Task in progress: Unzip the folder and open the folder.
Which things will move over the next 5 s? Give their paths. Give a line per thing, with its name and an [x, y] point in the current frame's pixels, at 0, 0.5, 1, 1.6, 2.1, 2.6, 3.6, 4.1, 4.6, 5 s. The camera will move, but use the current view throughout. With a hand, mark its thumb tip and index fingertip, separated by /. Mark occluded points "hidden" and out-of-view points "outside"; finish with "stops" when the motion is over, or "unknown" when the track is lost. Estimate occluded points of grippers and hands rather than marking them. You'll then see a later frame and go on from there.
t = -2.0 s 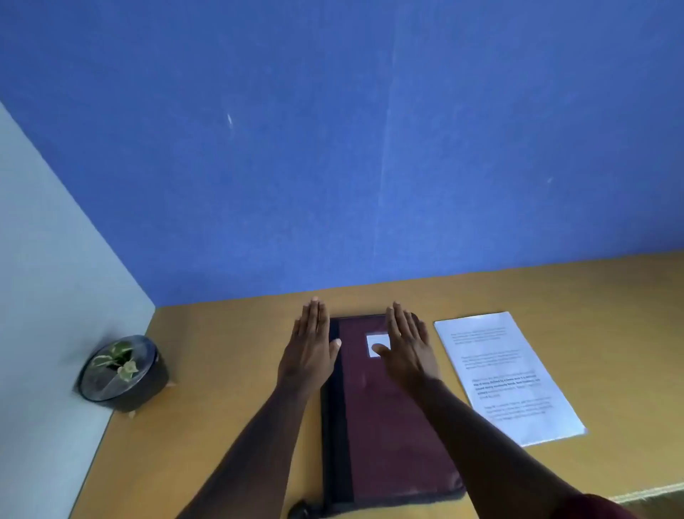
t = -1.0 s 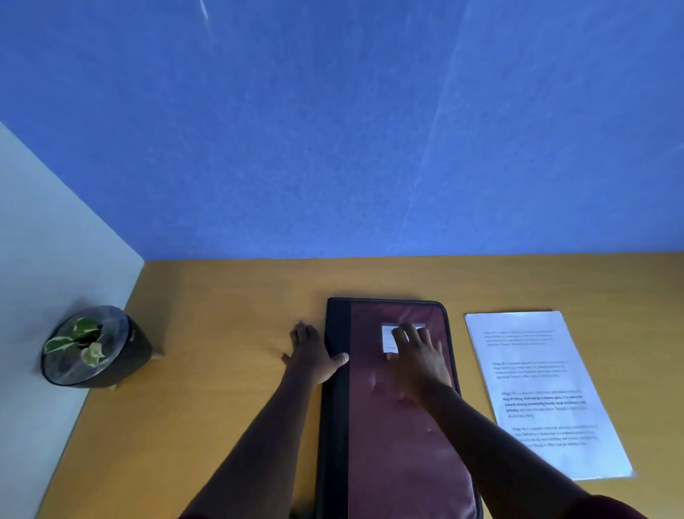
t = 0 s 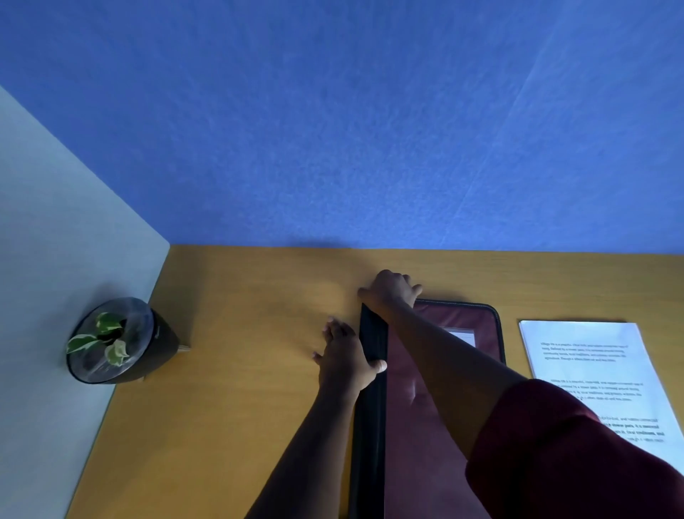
left hand: [383, 364]/[336, 318] [383, 364]/[335, 318] [383, 364]/[337, 320] [383, 363]/[338, 319] [382, 362]/[339, 320] [382, 363]/[340, 320] [382, 364]/[340, 323] [380, 376]/[341, 336] [377, 443]/[348, 393] [368, 488]/[348, 434]
right hand: [366, 289]/[378, 290] [378, 292]/[383, 287] [436, 292]/[445, 291] [506, 308]/[502, 313] [502, 317]/[482, 299] [505, 310]/[485, 302] [529, 348]/[512, 343] [533, 399]/[519, 391] [539, 456]/[530, 456] [544, 518]/[536, 518]

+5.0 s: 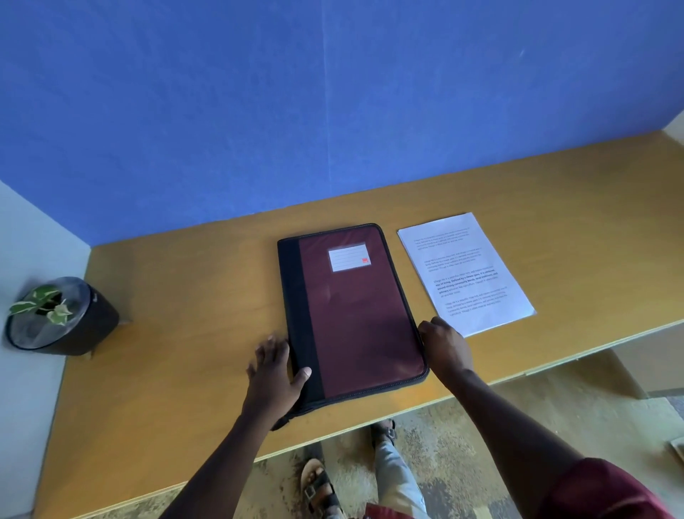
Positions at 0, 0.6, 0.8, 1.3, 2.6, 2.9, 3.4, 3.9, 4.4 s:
left hand: [307, 366]/[285, 339] [306, 404]/[291, 400] [303, 414]/[292, 405] [288, 419]/[281, 415] [272, 402]/[287, 380] [300, 375]/[288, 339] [321, 340]/[302, 299] [333, 310]/[311, 276] [369, 285]/[348, 256]
right hand: [429, 340]/[424, 343] [435, 391]/[430, 391] [420, 402]/[411, 392] [378, 411]/[370, 402] [301, 411]/[303, 422] [326, 381]/[327, 387] [386, 329]/[385, 315] [395, 306]/[397, 281] [395, 270]/[399, 265]

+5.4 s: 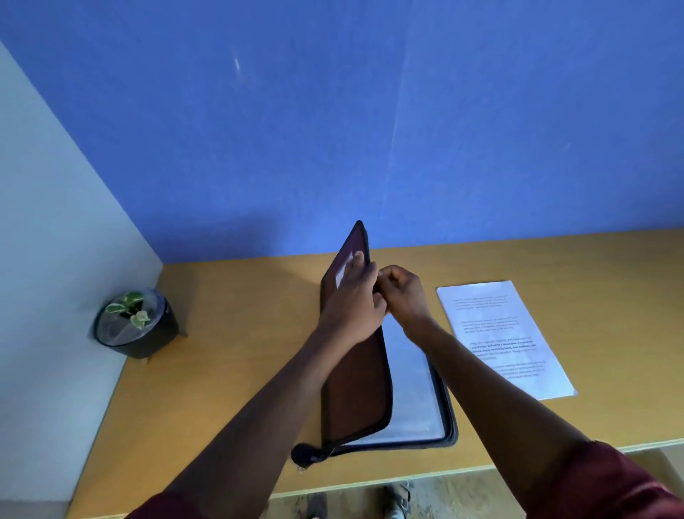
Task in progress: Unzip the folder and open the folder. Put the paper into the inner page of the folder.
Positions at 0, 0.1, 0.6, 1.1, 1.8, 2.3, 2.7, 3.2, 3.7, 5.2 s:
maroon zippered folder: [372, 358] [369, 358] [333, 370] [319, 368] [323, 372] [323, 370] [317, 358] stops
left hand: [375, 291]/[374, 264] [366, 290]/[362, 260] [289, 309]/[263, 265] [254, 344]/[212, 303] [243, 380]/[206, 347] [245, 382]/[207, 352] [259, 372]/[228, 340] [405, 329]/[386, 299] [474, 328]/[450, 302] [488, 321]/[485, 320]
right hand: [379, 276]/[376, 288] [370, 277]/[366, 289] [364, 336]/[373, 322] [384, 397]/[397, 351] [390, 396]/[398, 347] [391, 396]/[398, 348] [401, 384]/[409, 347] [478, 352]/[490, 325] [518, 335]/[534, 313] [518, 340]/[533, 319]

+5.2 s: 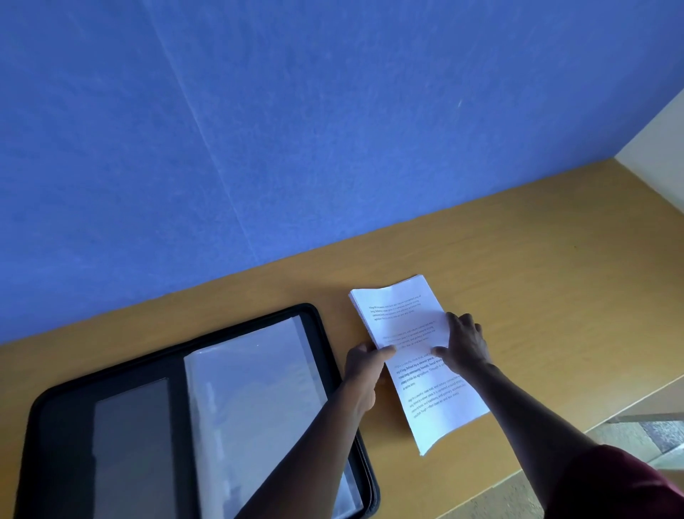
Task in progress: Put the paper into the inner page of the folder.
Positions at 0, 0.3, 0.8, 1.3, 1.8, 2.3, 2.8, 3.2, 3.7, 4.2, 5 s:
stack of printed white paper: [417, 355] [413, 360] [408, 349] [422, 303] [422, 306] [424, 307] [425, 306] [426, 309] [402, 313] [325, 337] [271, 283]
left hand: [395, 350]/[392, 348] [392, 357]/[393, 350] [379, 346]/[382, 347] [381, 315]/[388, 311] [376, 316]/[382, 322] [375, 320]/[379, 323] [377, 325]/[379, 322] [376, 328]/[376, 326] [352, 326]/[358, 314] [281, 353]/[290, 338] [198, 345]/[212, 341]
right hand: [434, 352]/[448, 321] [427, 357]/[442, 321] [433, 342]/[439, 337] [457, 309]/[458, 302] [458, 314]/[458, 307] [462, 316]/[459, 304] [462, 319]/[460, 308] [465, 322]/[465, 318] [441, 322]/[438, 308] [368, 337]/[361, 320] [308, 279]/[303, 267]

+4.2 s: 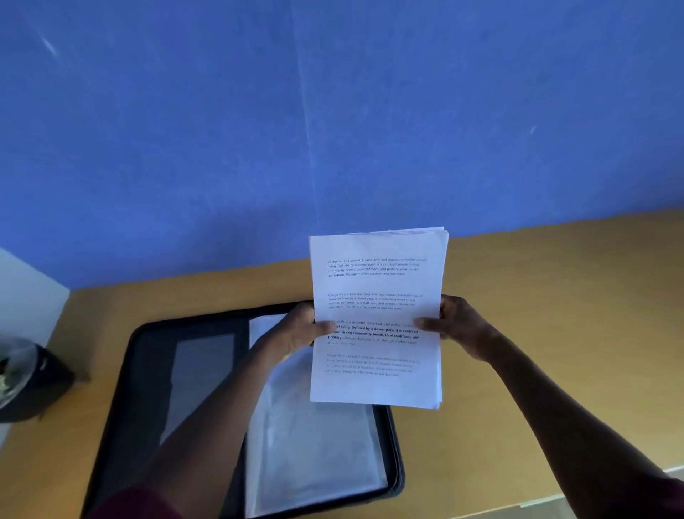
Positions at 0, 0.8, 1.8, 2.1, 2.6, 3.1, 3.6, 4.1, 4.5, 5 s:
stack of printed white paper: [377, 318] [336, 266] [298, 224] [283, 236] [292, 255] [298, 254] [294, 259] [296, 257] [289, 265] [292, 280]
left hand: [337, 325]/[347, 313] [267, 308]/[277, 308] [276, 325]/[289, 325] [279, 321]/[291, 321] [279, 322]/[285, 326] [249, 322]/[253, 324] [239, 322]/[247, 323] [243, 319]/[249, 321] [243, 320]/[250, 320] [283, 343]/[275, 316]
right hand: [416, 325]/[411, 311] [368, 268]/[365, 256] [326, 241]/[328, 231] [312, 252]/[312, 240] [319, 258]/[316, 247] [322, 256]/[321, 246] [317, 256]/[319, 249] [318, 255]/[318, 245] [314, 258]/[313, 249] [317, 272]/[316, 261]

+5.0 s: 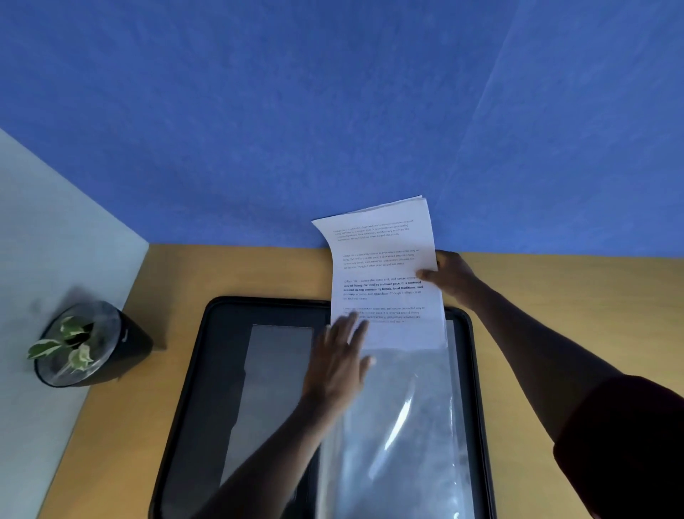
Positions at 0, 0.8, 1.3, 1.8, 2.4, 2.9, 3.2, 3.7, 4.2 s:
stack of printed white paper: [384, 277] [385, 302] [387, 327] [387, 332] [387, 350] [388, 365] [387, 370] [388, 374] [388, 406]
left hand: [372, 357]/[364, 322] [408, 420]/[389, 352] [407, 421]/[390, 353] [409, 417]/[388, 352] stops
right hand: [417, 274]/[416, 259] [422, 283]/[421, 272] [425, 302]/[421, 290] [430, 288]/[424, 278] [428, 285]/[428, 280] [430, 299]/[429, 297] [414, 290]/[415, 280] [391, 293]/[382, 286] [385, 312]/[381, 311]

